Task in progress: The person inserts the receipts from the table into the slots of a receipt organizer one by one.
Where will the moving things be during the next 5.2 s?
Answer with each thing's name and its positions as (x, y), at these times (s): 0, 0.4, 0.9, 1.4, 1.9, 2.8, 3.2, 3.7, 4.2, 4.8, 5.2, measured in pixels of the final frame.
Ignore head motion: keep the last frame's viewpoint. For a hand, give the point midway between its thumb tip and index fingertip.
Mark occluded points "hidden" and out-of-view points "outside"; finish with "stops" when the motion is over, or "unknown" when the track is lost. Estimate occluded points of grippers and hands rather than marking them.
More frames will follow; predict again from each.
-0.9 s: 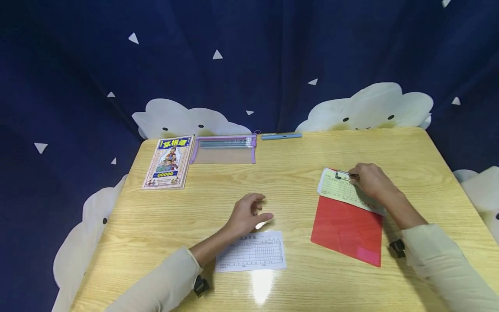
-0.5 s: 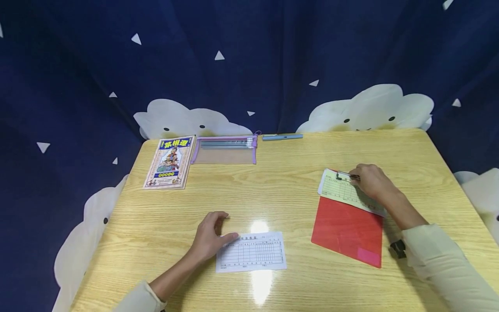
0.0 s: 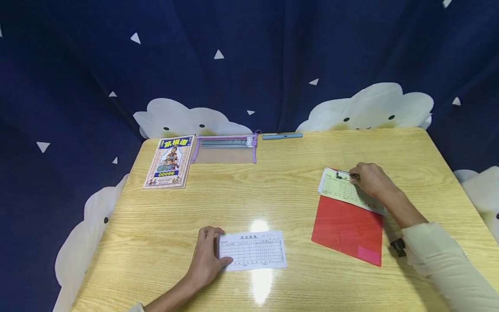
white printed receipt: (252, 250) (251, 247) (247, 239) (248, 217) (271, 200) (329, 196) (345, 200) (352, 198) (355, 198) (354, 194) (355, 194)
left hand: (230, 246) (232, 250) (229, 235) (231, 214) (253, 197) (312, 185) (324, 189) (329, 195) (330, 193) (332, 190) (332, 190)

